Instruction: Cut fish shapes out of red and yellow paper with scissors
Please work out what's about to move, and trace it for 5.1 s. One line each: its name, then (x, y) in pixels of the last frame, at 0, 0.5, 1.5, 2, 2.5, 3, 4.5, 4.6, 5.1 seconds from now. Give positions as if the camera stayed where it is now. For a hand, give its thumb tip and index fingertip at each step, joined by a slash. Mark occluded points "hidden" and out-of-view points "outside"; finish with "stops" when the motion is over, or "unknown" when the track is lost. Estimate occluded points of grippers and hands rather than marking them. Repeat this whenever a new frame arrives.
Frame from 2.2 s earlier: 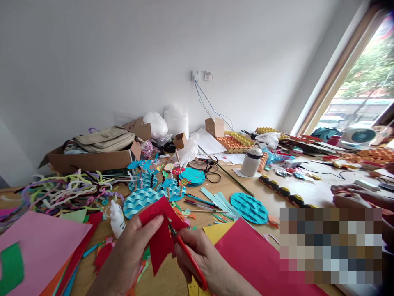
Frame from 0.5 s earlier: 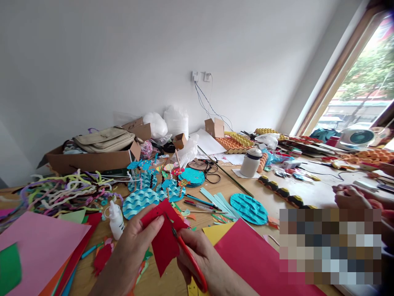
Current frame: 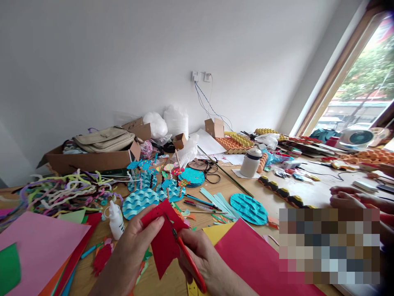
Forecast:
small red paper piece: (164, 238) (163, 238) (163, 238) (162, 238) (162, 240) (163, 242) (162, 244) (162, 245) (163, 247)

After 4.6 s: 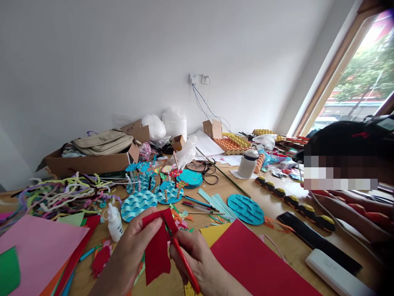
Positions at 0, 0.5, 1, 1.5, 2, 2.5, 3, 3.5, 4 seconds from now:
small red paper piece: (158, 245) (159, 247) (158, 249) (153, 254) (152, 253) (154, 254) (152, 258) (147, 263) (143, 269)
red-handled scissors: (179, 252) (179, 249) (179, 251) (178, 255) (177, 256) (177, 255) (178, 257) (178, 261) (179, 265)
left hand: (169, 217)/(165, 215) (171, 219)/(168, 219) (170, 220)/(168, 223) (165, 222)/(165, 225) (163, 222)/(164, 225) (167, 222)/(166, 225) (168, 225)/(166, 228) (165, 229)/(163, 229) (163, 234)/(164, 237)
right hand: (168, 242)/(178, 261) (166, 245)/(177, 259) (167, 245)/(178, 262) (166, 249)/(179, 268) (166, 252)/(174, 267) (165, 248)/(177, 268) (166, 249)/(175, 271) (165, 256)/(181, 277) (166, 264)/(180, 283)

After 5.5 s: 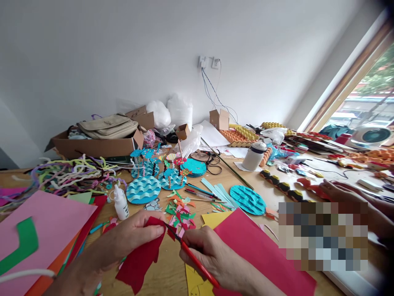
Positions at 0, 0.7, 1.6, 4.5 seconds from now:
small red paper piece: (143, 253) (140, 256) (155, 257) (148, 211)
red-handled scissors: (188, 251) (192, 255) (185, 229) (181, 234)
left hand: (169, 227)/(166, 231) (167, 236)/(164, 239) (169, 238)/(171, 247) (164, 203)/(167, 205)
right hand: (178, 250)/(194, 263) (182, 254)/(199, 263) (179, 244)/(182, 232) (170, 221)/(169, 243)

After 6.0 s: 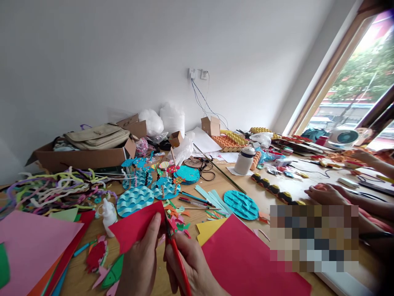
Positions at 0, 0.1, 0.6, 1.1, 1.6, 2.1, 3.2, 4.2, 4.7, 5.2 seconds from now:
small red paper piece: (139, 226) (138, 226) (137, 223) (137, 223) (138, 221) (137, 221) (142, 222) (141, 215) (141, 215) (141, 208)
red-handled scissors: (175, 249) (175, 249) (174, 250) (173, 251) (174, 253) (175, 255) (177, 258) (174, 253) (173, 250) (173, 249)
left hand: (155, 214)/(162, 213) (155, 212)/(160, 210) (153, 225)/(159, 220) (152, 216)/(159, 219) (153, 216)/(159, 220) (155, 219)/(161, 227) (156, 226)/(163, 238) (154, 215)/(150, 235) (154, 217)/(151, 237) unknown
right hand: (168, 239)/(169, 262) (167, 240)/(168, 262) (164, 241)/(168, 264) (165, 243)/(171, 266) (165, 245)/(173, 269) (162, 249)/(173, 268) (165, 249)/(177, 272) (162, 245)/(171, 266) (161, 241)/(170, 263) (161, 240)/(171, 262)

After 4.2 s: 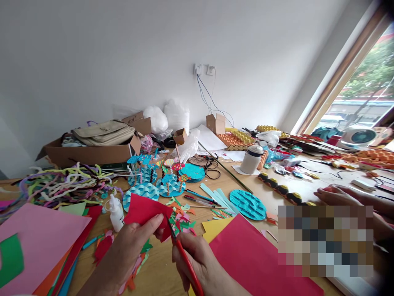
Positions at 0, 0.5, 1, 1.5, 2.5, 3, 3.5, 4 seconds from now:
small red paper piece: (148, 213) (149, 212) (149, 205) (148, 198) (150, 199) (149, 200) (149, 200) hidden
red-handled scissors: (182, 252) (182, 249) (181, 248) (179, 235) stops
right hand: (170, 244)/(179, 265) (169, 240)/(178, 262) (169, 239)/(179, 261) (167, 232)/(173, 247) (168, 232)/(174, 247) (169, 233)/(175, 250) stops

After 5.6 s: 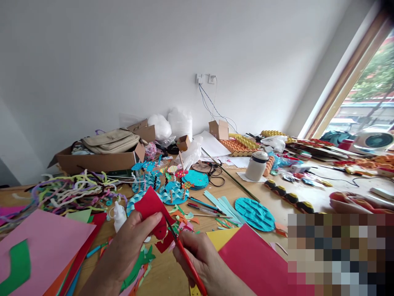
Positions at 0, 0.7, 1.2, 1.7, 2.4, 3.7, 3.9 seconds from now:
left hand: (163, 213)/(158, 223) (167, 210)/(158, 234) (171, 213)/(164, 232) (173, 213)/(166, 233) (172, 213)/(165, 230) (170, 215)/(159, 234) (170, 215)/(159, 234)
right hand: (172, 243)/(183, 262) (170, 241)/(173, 261) (173, 239)/(167, 258) (177, 238)/(166, 255) (176, 238)/(171, 256) (169, 244)/(177, 262) (170, 243)/(178, 262)

